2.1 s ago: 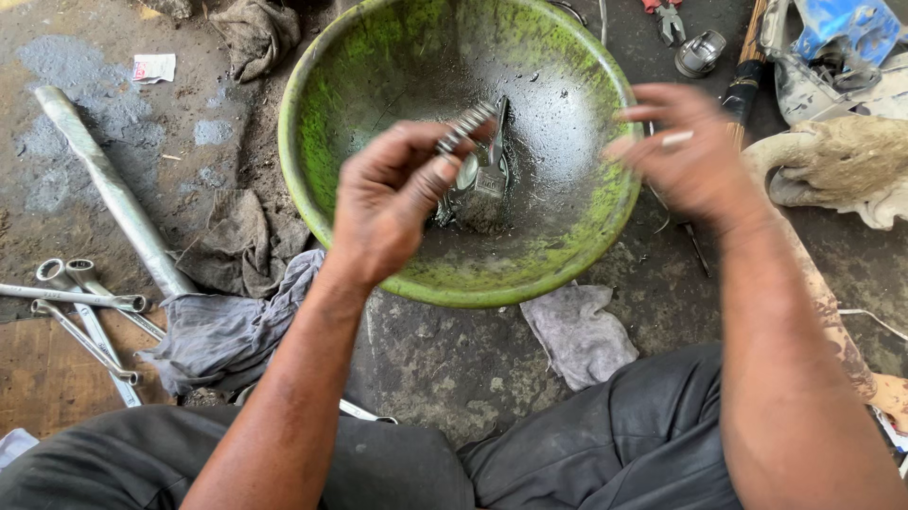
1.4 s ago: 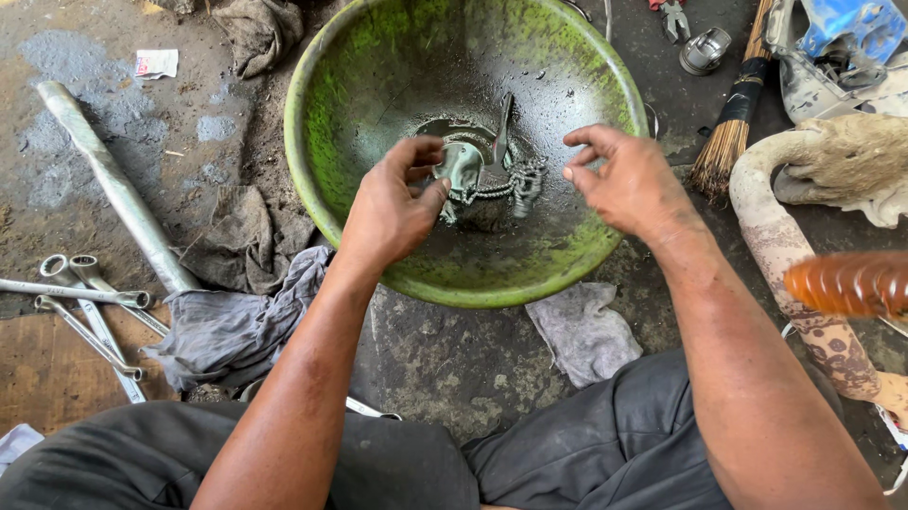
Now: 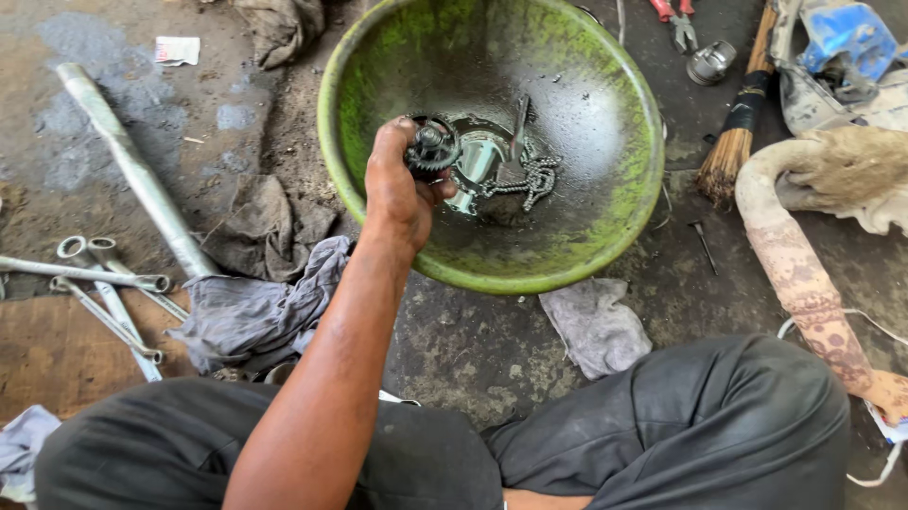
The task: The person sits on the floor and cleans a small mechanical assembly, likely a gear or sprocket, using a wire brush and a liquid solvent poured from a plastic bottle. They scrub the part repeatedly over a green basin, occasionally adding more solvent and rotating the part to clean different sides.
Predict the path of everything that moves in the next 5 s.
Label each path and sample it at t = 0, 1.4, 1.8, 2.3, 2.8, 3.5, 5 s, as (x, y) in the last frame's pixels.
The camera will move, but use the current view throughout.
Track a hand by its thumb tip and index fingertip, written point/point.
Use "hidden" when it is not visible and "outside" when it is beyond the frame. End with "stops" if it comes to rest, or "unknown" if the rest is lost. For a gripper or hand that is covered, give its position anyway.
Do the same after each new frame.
small metal gear assembly: (431, 147) (447, 158) (447, 157) (445, 154) (443, 155) (407, 120) (491, 163)
long-handled cleaning brush: (516, 147) (516, 147) (516, 147) (516, 147) (516, 147) (510, 127) (698, 100)
plastic bottle of amber solvent with green cap: hidden (712, 179) (724, 193) (715, 205) (717, 212) (724, 202) (724, 202)
left hand: (407, 123)/(421, 123) (438, 140)/(442, 133) (439, 141)/(440, 132) (439, 141)/(438, 130) (430, 138)/(433, 125) (380, 107)/(394, 81) (479, 166)/(495, 147)
right hand: (736, 394)/(748, 410) (664, 203)/(696, 171) (691, 190)/(702, 185) (710, 196)/(700, 203) (699, 200)/(699, 214) (481, 170)/(513, 152) (576, 148)/(572, 129)

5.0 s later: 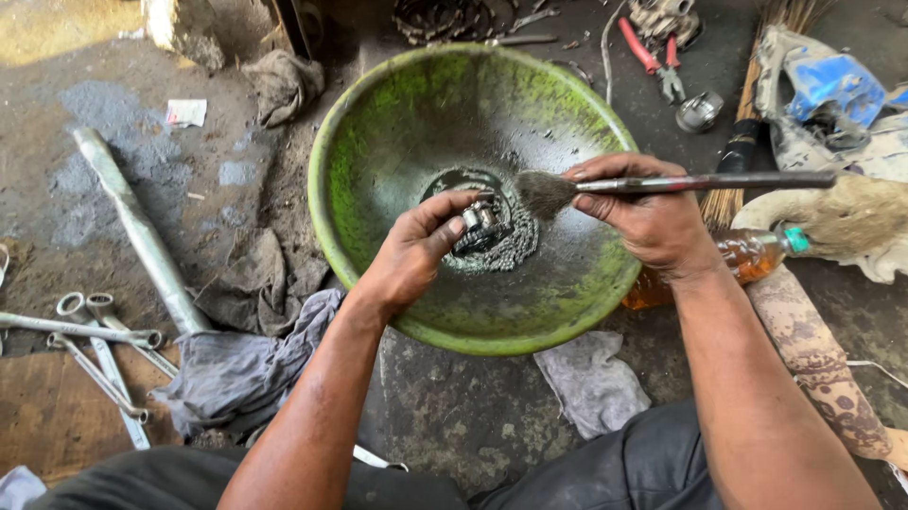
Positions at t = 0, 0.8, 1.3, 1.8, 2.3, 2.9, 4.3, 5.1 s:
small metal gear assembly: (478, 222) (472, 226) (468, 195) (441, 201) (443, 203) (443, 199) (455, 209) (467, 205)
long-handled cleaning brush: (674, 184) (621, 193) (650, 176) (558, 221) (547, 242) (580, 231) (588, 223) (590, 211)
left hand: (466, 226)/(483, 206) (455, 213)/(468, 180) (437, 199)/(444, 170) (428, 195)/(420, 193) (428, 200)/(418, 201) (429, 196)/(420, 198) (478, 232)/(460, 186) (476, 230)/(458, 184)
right hand: (562, 210)/(558, 191) (538, 213)/(538, 196) (554, 194)/(559, 177) (514, 218)/(514, 205) (494, 223)/(495, 210) (511, 214)/(512, 200) (524, 219)/(523, 208) (524, 213)/(526, 205)

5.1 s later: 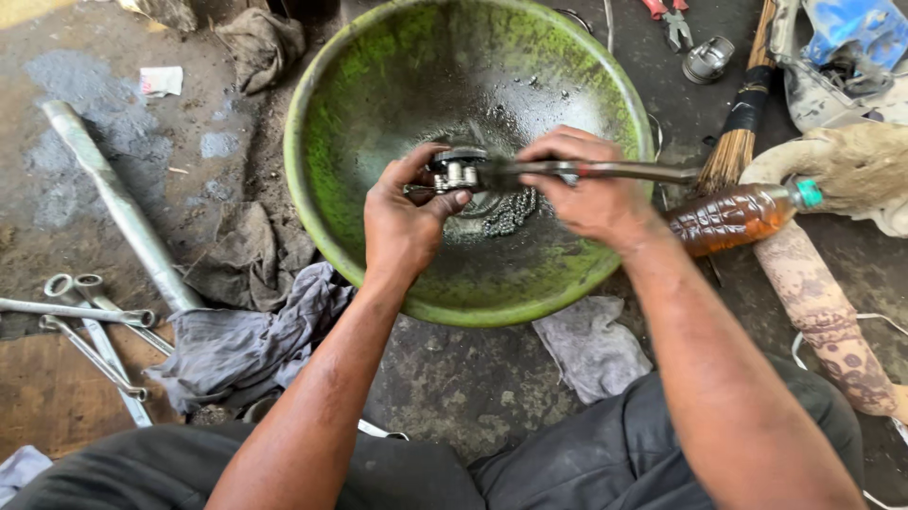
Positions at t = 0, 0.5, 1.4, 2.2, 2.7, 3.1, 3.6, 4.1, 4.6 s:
small metal gear assembly: (458, 170) (459, 166) (468, 171) (461, 168) (458, 169) (463, 150) (452, 152) (449, 154) (447, 168)
long-handled cleaning brush: (585, 170) (640, 167) (570, 170) (603, 161) (608, 169) (624, 158) (606, 165) (677, 152) (625, 176)
left hand: (469, 197)/(448, 148) (467, 195)/(444, 142) (483, 205)/(463, 153) (467, 197)/(451, 148) (466, 198)/(448, 144) (465, 178)/(450, 134) (471, 176)/(462, 141) (474, 188)/(448, 136) (477, 201)/(458, 150)
right hand: (519, 177)/(520, 168) (540, 171)/(546, 157) (527, 170)/(523, 161) (534, 166)/(536, 153) (525, 171)/(529, 157) (531, 163)/(539, 143) (535, 167)/(539, 152) (550, 163)/(558, 147) (522, 179)/(522, 164)

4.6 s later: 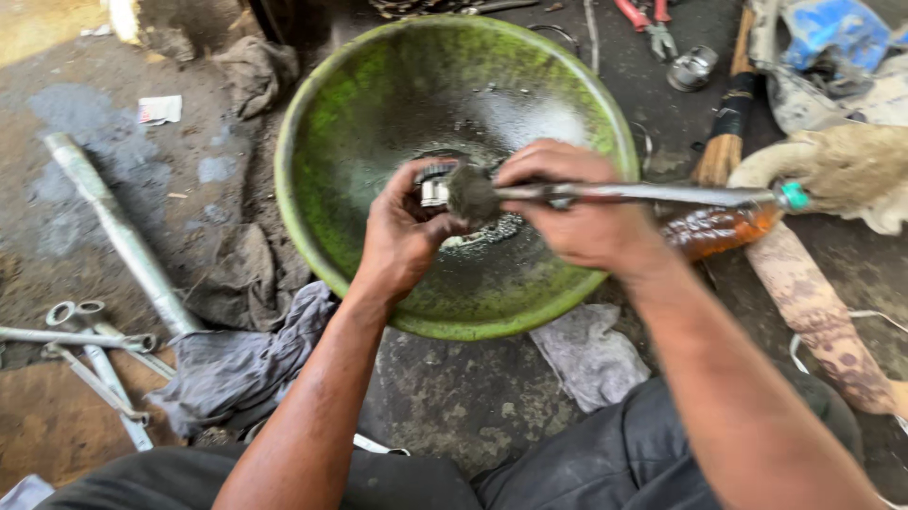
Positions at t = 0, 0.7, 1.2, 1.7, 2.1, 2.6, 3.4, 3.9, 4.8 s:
small metal gear assembly: (440, 188) (453, 186) (453, 182) (456, 191) (419, 163) (424, 185) (436, 193) (428, 187) (447, 196)
long-handled cleaning brush: (610, 193) (594, 189) (610, 185) (543, 204) (524, 178) (543, 189) (532, 211) (543, 200) (522, 197)
left hand: (470, 219)/(450, 171) (477, 216)/(460, 172) (471, 212)/(454, 175) (468, 219)/(456, 181) (436, 192)/(422, 160) (384, 165)/(413, 157) (410, 173)/(435, 168) (396, 169)/(421, 161) (426, 176)/(442, 158)
right hand: (511, 198)/(510, 184) (523, 190)/(520, 181) (530, 192)/(529, 178) (525, 200)/(516, 188) (514, 192)/(504, 178) (529, 215)/(508, 202) (509, 195)/(495, 181) (512, 187)/(507, 184) (513, 186)/(511, 174)

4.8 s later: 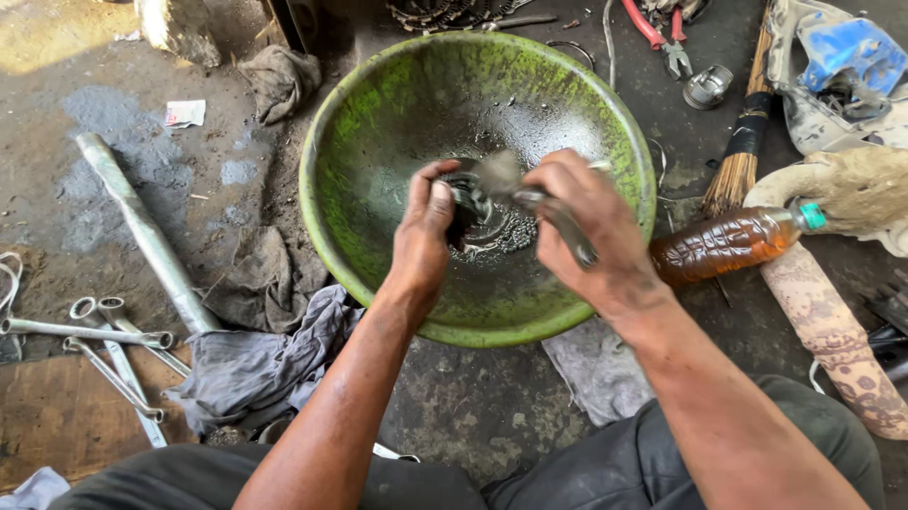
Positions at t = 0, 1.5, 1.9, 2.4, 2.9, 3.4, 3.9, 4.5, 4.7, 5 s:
small metal gear assembly: (463, 201) (431, 184) (423, 173) (442, 188) (430, 183) (442, 193) (430, 195) (424, 199) (429, 195) (401, 190)
long-handled cleaning brush: (539, 204) (573, 164) (497, 241) (580, 176) (628, 182) (622, 166) (547, 190) (518, 197) (607, 173) (539, 184)
left hand: (443, 181)/(459, 164) (402, 164)/(419, 151) (394, 166)/(425, 163) (411, 178)/(440, 161) (408, 181)/(423, 154) (406, 180)/(435, 166) (406, 197)/(428, 169) (400, 185)/(410, 154) (414, 183)/(420, 156) (380, 183)/(384, 153)
right hand: (530, 192)/(529, 181) (508, 193)/(513, 184) (513, 243)/(484, 232) (499, 204)/(504, 198) (547, 183)/(554, 181) (523, 191)/(527, 186) (505, 220)/(501, 216) (523, 231)/(508, 214) (516, 215)/(513, 202) (514, 204)/(508, 192)

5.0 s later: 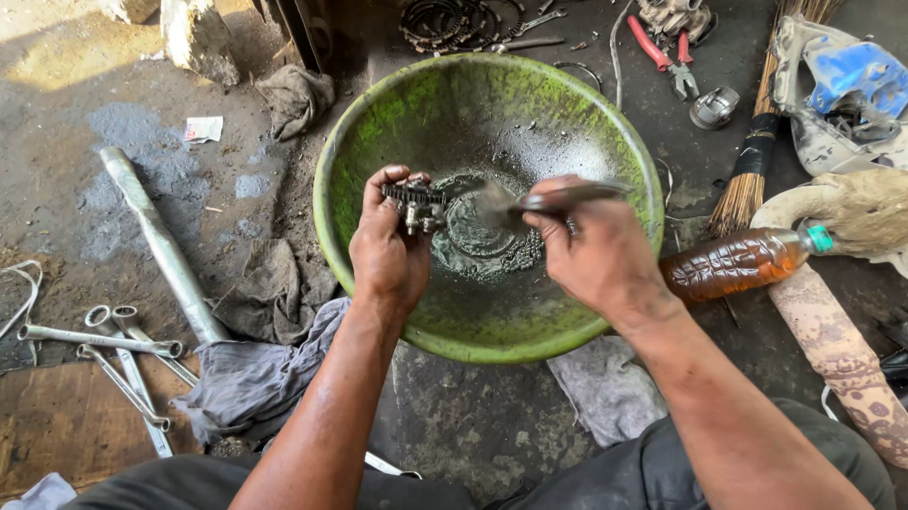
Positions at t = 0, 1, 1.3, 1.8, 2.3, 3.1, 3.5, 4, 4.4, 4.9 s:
small metal gear assembly: (416, 205) (417, 215) (420, 211) (441, 226) (426, 216) (427, 215) (442, 224) (418, 206) (421, 208) (429, 217)
long-handled cleaning brush: (550, 201) (552, 241) (561, 234) (487, 257) (515, 273) (520, 224) (563, 204) (504, 205) (525, 200) (589, 214)
left hand: (395, 198)/(400, 170) (374, 190)/(453, 187) (366, 193)/(441, 186) (397, 192)/(452, 189) (387, 191)/(442, 196) (384, 188)/(435, 198) (412, 185)/(456, 198) (380, 172)/(420, 183) (363, 179)/(427, 176) (375, 196)/(430, 198)
right hand: (525, 221)/(520, 209) (496, 229)/(496, 221) (505, 224)/(505, 215) (489, 240)/(482, 218) (493, 241)/(488, 219) (506, 240)/(504, 232) (511, 236)/(504, 220) (506, 222)/(501, 210) (521, 233)/(511, 216) (519, 211)/(511, 204)

